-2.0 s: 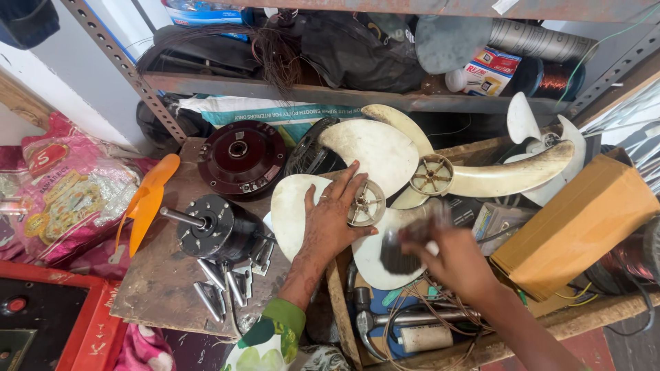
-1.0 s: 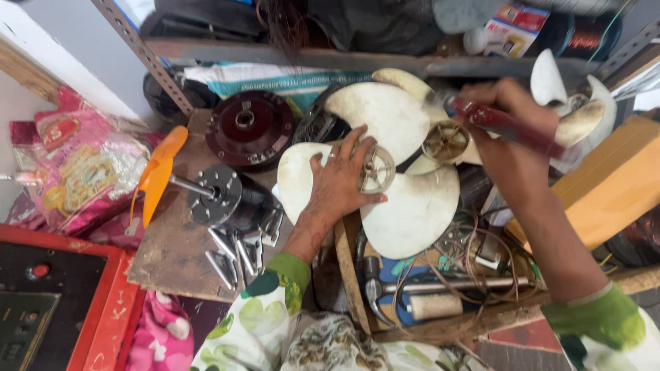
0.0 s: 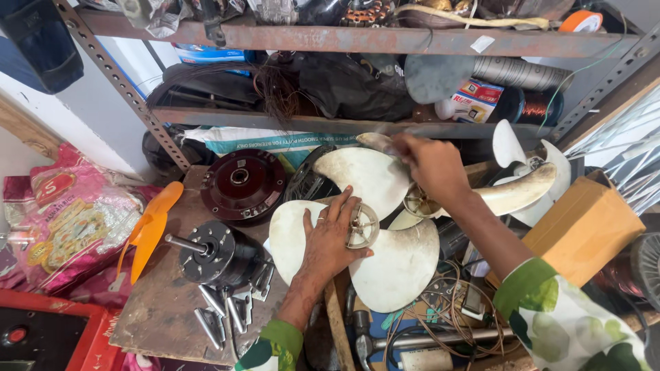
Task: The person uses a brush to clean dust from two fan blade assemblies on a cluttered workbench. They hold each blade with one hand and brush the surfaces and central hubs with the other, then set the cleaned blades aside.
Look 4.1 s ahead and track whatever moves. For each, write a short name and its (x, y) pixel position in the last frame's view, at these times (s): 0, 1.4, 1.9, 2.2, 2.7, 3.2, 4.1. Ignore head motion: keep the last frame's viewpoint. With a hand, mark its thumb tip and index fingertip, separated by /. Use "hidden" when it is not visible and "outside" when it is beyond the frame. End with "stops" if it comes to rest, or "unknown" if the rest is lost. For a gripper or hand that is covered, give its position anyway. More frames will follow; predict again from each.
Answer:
red-handled paintbrush: (400, 147) (401, 129) (368, 108) (341, 93) (342, 121) (491, 121) (528, 163)
white three-blade fan propeller: (359, 225) (357, 225) (357, 224) (357, 224) (355, 224) (344, 222) (336, 200)
left hand: (370, 258)/(356, 198) (370, 259)/(357, 197) (371, 257)/(357, 198) (370, 257)/(355, 203) (371, 257)/(356, 205) (370, 246)/(334, 209) (372, 229)/(327, 216)
right hand: (406, 160)/(397, 137) (373, 144)/(382, 128) (343, 144)/(350, 123) (355, 122)/(353, 96) (326, 145)/(331, 128) (437, 136)/(453, 124) (486, 169)/(489, 163)

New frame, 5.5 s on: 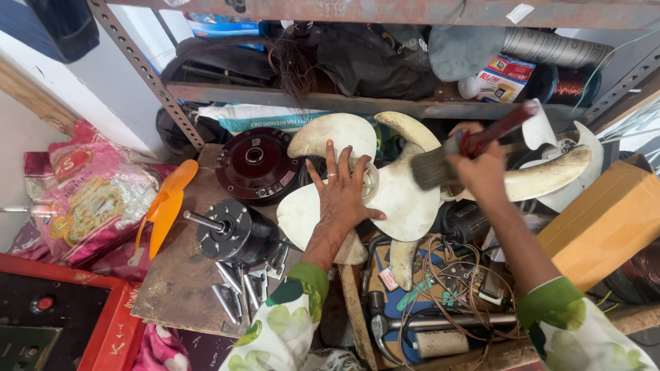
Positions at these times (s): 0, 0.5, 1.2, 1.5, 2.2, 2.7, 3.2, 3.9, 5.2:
red-handled paintbrush: (472, 145) (444, 131) (467, 183) (470, 178) (412, 232) (424, 249) (420, 255) (422, 245) (478, 167)
left hand: (383, 222)/(367, 159) (384, 220)/(365, 157) (385, 220)/(366, 158) (384, 219)/(365, 158) (377, 186)/(366, 156) (374, 189)/(369, 151) (372, 195)/(371, 157) (373, 213)/(370, 156) (372, 210)/(367, 159)
right hand: (447, 152)/(454, 127) (429, 135)/(431, 108) (422, 176)/(440, 158) (443, 186)/(446, 161) (404, 240)/(389, 227) (381, 256)/(377, 232) (384, 268)/(381, 240) (402, 265)/(393, 238) (451, 181)/(457, 156)

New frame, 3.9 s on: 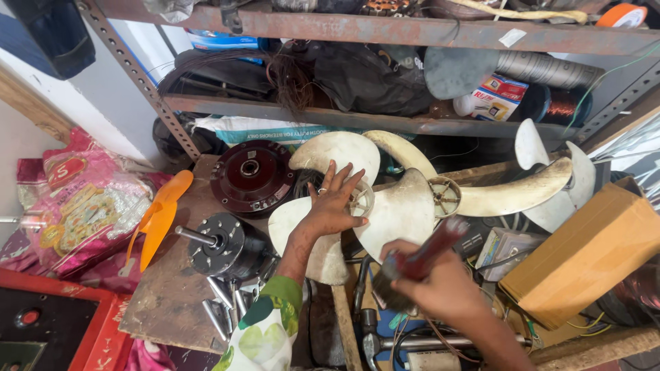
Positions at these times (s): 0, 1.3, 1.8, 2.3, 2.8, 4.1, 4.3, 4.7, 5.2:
red-handled paintbrush: (415, 265) (471, 186) (450, 215) (501, 165) (490, 221) (591, 272) (555, 240) (539, 246) (499, 201)
white three-blade fan propeller: (354, 200) (351, 198) (353, 199) (349, 197) (377, 193) (399, 197) (401, 200) (404, 200) (406, 203)
left hand: (367, 229)/(365, 172) (366, 226)/(362, 174) (364, 229)/(362, 178) (361, 228)/(356, 177) (382, 228)/(407, 183) (336, 216)/(330, 207) (335, 216)/(330, 205) (338, 220)/(331, 205) (337, 219)/(325, 203)
right hand: (394, 285)/(385, 257) (444, 200)/(451, 175) (409, 247)/(403, 225) (463, 171)/(471, 166) (451, 229)/(453, 225) (556, 247)/(539, 236) (538, 216)/(530, 188) (499, 223)/(481, 218) (451, 194)/(446, 186)

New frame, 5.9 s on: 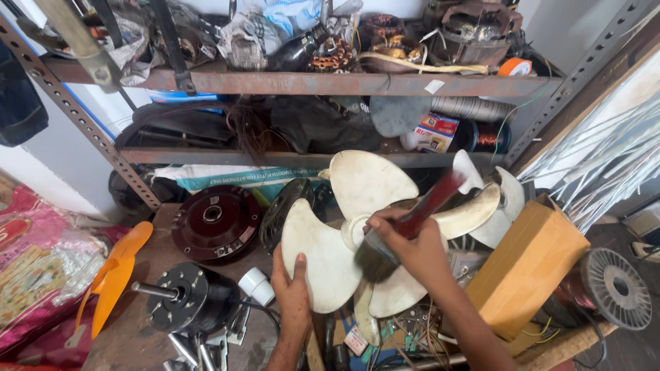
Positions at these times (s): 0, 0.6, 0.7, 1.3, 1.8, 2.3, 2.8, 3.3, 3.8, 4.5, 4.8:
red-handled paintbrush: (407, 227) (404, 220) (396, 221) (551, 238) (552, 230) (415, 237) (396, 237) (381, 233) (377, 237) (374, 244) (464, 224)
white three-blade fan propeller: (363, 233) (364, 233) (361, 234) (339, 188) (374, 249) (375, 268) stops
left hand: (303, 253)/(291, 235) (302, 254)/(290, 237) (302, 254)/(289, 236) (284, 262)/(290, 250) (384, 345)/(384, 286) (367, 293)/(330, 265) (368, 292)/(339, 268) (375, 306)/(344, 268) (378, 312)/(347, 268) (380, 315)/(346, 271) (386, 305)/(342, 258)
right hand: (372, 223)/(371, 220) (370, 212)/(369, 207) (363, 218)/(363, 217) (592, 220)/(567, 223) (584, 210)/(563, 208) (395, 230)/(395, 233) (377, 237)/(381, 246) (362, 228)/(365, 232) (350, 239)/(358, 241) (350, 252)/(361, 256) (407, 227)/(405, 230)

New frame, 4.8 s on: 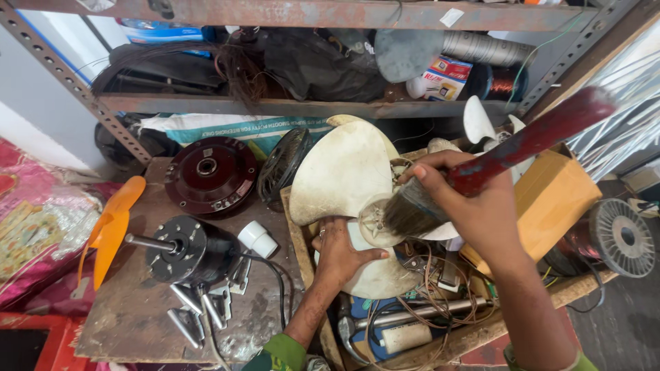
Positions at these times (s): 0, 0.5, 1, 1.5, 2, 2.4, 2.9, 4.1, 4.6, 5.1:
red-handled paintbrush: (480, 170) (423, 189) (408, 213) (411, 186) (423, 180) (431, 179) hidden (597, 202) (440, 224) (424, 218)
white three-blade fan propeller: (382, 223) (389, 224) (389, 223) (387, 219) (388, 222) (389, 223) (354, 135) (389, 172) (374, 215) (380, 214)
left hand: (388, 255)/(344, 211) (390, 262)/(355, 218) (390, 260)/(352, 214) (387, 257)/(352, 217) (388, 258)/(352, 216) (389, 261)/(354, 216) (334, 169)/(322, 136) (379, 211)/(379, 198) (372, 245)/(372, 233) (377, 245)/(378, 234)
right hand: (418, 173)/(415, 178) (399, 202)/(408, 205) (380, 218)/(400, 226) (386, 187)/(392, 191) (391, 190)/(393, 192) (402, 197)/(410, 194) unknown

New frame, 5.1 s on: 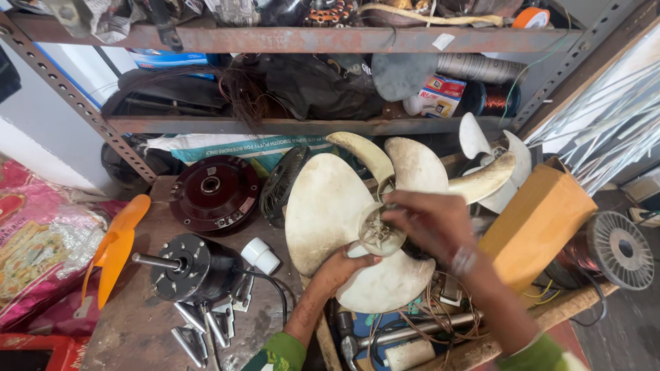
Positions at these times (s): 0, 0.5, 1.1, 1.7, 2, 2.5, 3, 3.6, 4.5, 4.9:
red-handled paintbrush: (425, 233) (433, 241) (402, 268) (627, 231) (609, 256) (469, 185) (407, 216) (404, 241) (393, 240) (468, 241)
white three-blade fan propeller: (382, 229) (386, 233) (374, 219) (447, 126) (460, 133) (445, 136) stops
orange three-blade fan propeller: (119, 247) (119, 247) (119, 247) (119, 247) (119, 247) (119, 247) (119, 247) (100, 226) (165, 143) (332, 193)
left hand: (379, 260)/(380, 249) (381, 260)/(383, 258) (372, 253)/(371, 242) (447, 164)/(443, 153) (463, 179)/(436, 162) (288, 153)/(284, 134) (99, 200)/(75, 181) (109, 237)/(94, 225) (68, 219)/(80, 204) (275, 219)/(284, 216)
right hand: (389, 214)/(391, 199) (404, 254)/(395, 242) (376, 244)/(377, 227) outside/(625, 191) outside/(617, 217) (439, 170)/(434, 174) (382, 211)/(384, 212) (387, 215)/(387, 219) (370, 235)/(369, 235) (439, 225)/(434, 228)

